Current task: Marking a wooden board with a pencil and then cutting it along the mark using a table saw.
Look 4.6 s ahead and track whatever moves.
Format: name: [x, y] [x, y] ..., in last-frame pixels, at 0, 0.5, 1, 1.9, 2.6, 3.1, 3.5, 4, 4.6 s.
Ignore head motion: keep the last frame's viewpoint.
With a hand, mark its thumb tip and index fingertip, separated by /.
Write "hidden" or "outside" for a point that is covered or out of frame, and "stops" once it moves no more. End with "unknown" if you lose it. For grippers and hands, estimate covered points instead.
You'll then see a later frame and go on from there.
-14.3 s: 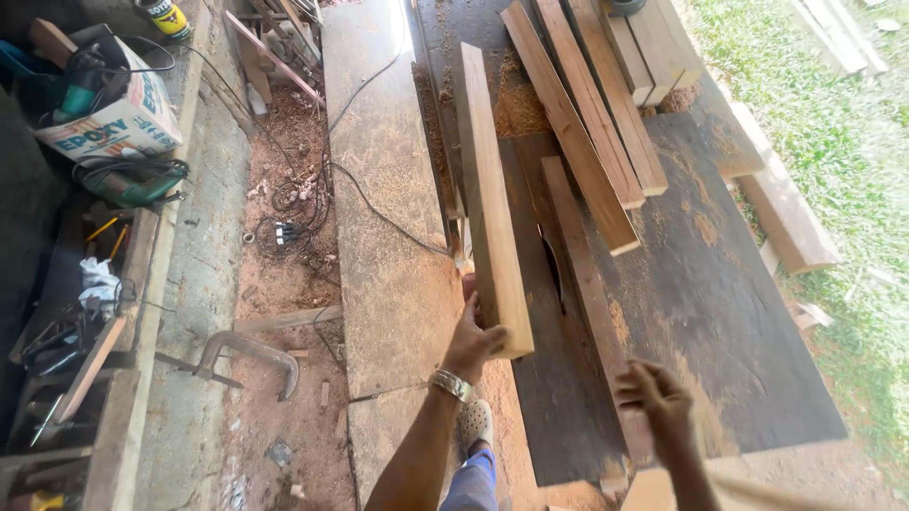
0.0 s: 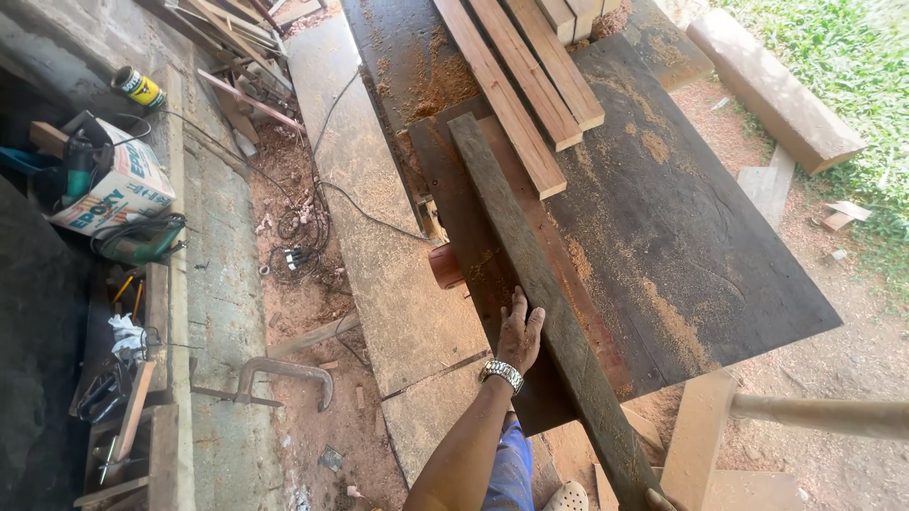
long wooden board with a dark weathered face: [551, 312] [542, 302] [541, 303] [530, 291] [526, 283] [515, 266] [510, 256] [518, 262] [512, 245]
left hand: [540, 307]/[517, 287] [537, 295]/[511, 278] [531, 294]/[507, 276] [522, 280]/[501, 263] [520, 271]/[497, 257] [514, 263]/[492, 246] [507, 257]/[486, 241] [518, 291]/[495, 274] [529, 298]/[506, 279]

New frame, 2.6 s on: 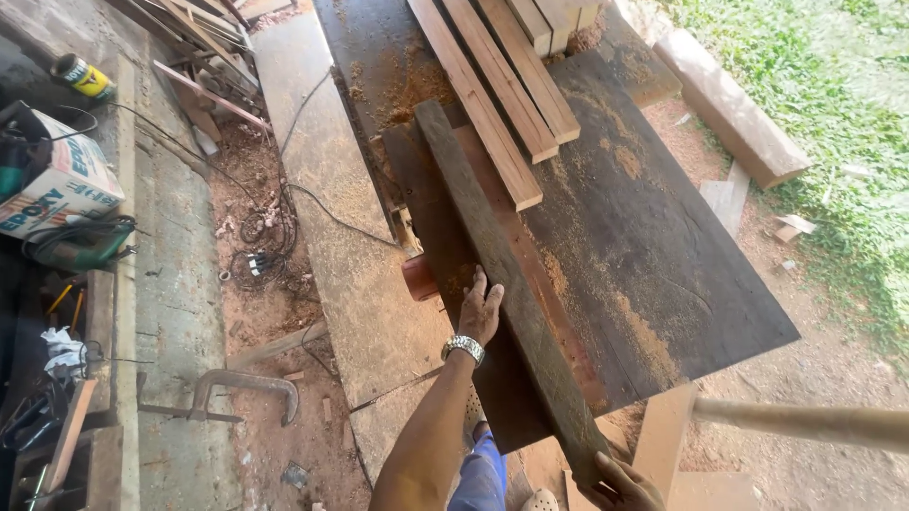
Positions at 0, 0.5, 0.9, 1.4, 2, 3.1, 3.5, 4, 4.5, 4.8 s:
long wooden board with a dark weathered face: [507, 294] [496, 277] [492, 267] [500, 273] [494, 256] [496, 224] [501, 231] [490, 232] [486, 239] [483, 237]
left hand: [502, 283]/[478, 267] [496, 274]/[473, 256] [488, 268]/[467, 250] [500, 303]/[476, 285] [511, 310]/[487, 290] [503, 300]/[481, 279] [499, 294]/[478, 275] stops
right hand: [606, 455]/[597, 458] [596, 443]/[583, 443] [587, 443]/[572, 442] [576, 458]/[563, 480] [579, 435]/[568, 458] [572, 423]/[559, 445] [570, 418]/[559, 441] [572, 411]/[560, 431] [572, 406]/[559, 427] [568, 404]/[552, 424]

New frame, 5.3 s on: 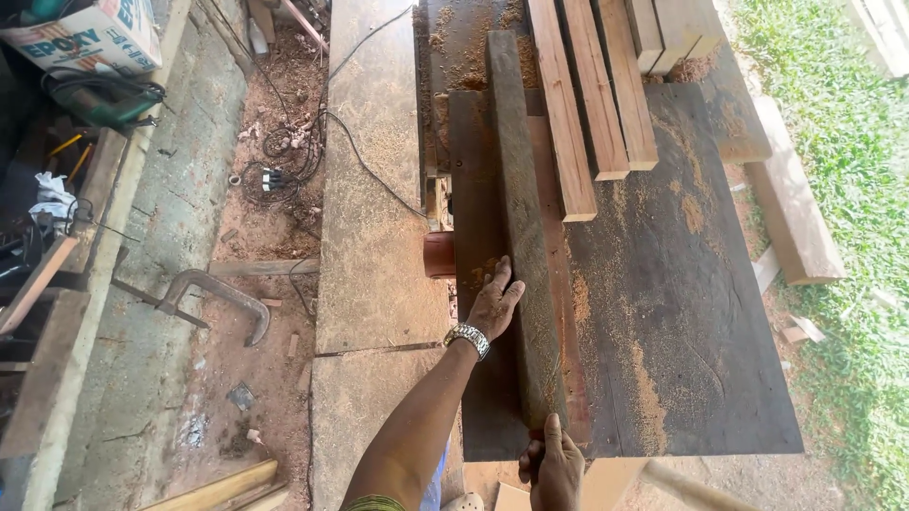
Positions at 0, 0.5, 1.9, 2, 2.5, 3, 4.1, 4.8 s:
long wooden board with a dark weathered face: [523, 227] [521, 221] [517, 201] [517, 200] [516, 198] [514, 215] [516, 216] [513, 201]
left hand: [522, 282]/[505, 257] [520, 275]/[502, 252] [517, 259]/[500, 236] [517, 258]/[500, 235] [514, 253]/[498, 232] [511, 261]/[496, 240] [515, 310]/[502, 280] [513, 300]/[500, 271]
right hand: [557, 417]/[535, 434] [555, 409]/[534, 428] [550, 387]/[535, 407] [549, 385]/[534, 405] [553, 392]/[550, 415] [551, 393]/[552, 377] [549, 373]/[548, 363] [547, 363]/[545, 352]

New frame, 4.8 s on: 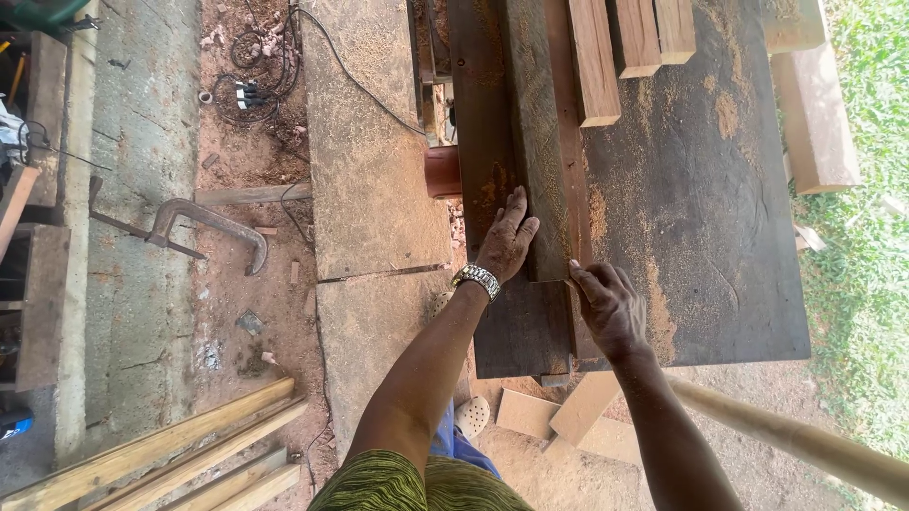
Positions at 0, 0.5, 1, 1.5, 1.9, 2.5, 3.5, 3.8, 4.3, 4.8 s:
long wooden board with a dark weathered face: [537, 102] [533, 93] [533, 84] [531, 77] [529, 72] [526, 65] [523, 49] [521, 44] [517, 34] [514, 28]
left hand: [535, 216]/[519, 186] [533, 211]/[518, 181] [532, 202]/[517, 173] [530, 189]/[514, 160] [529, 176]/[512, 149] [526, 164]/[511, 137] [525, 148]/[509, 123] [524, 143]/[508, 117] [522, 132]/[506, 108] [518, 124]/[503, 100]
right hand: [573, 281]/[570, 270] [574, 273]/[569, 263] [573, 263]/[567, 255] [570, 249]/[564, 242] [567, 235]/[564, 229] [565, 220]/[560, 216] [561, 203]/[559, 200] [560, 195]/[557, 193] [556, 186]/[555, 181] [553, 175]/[550, 171]

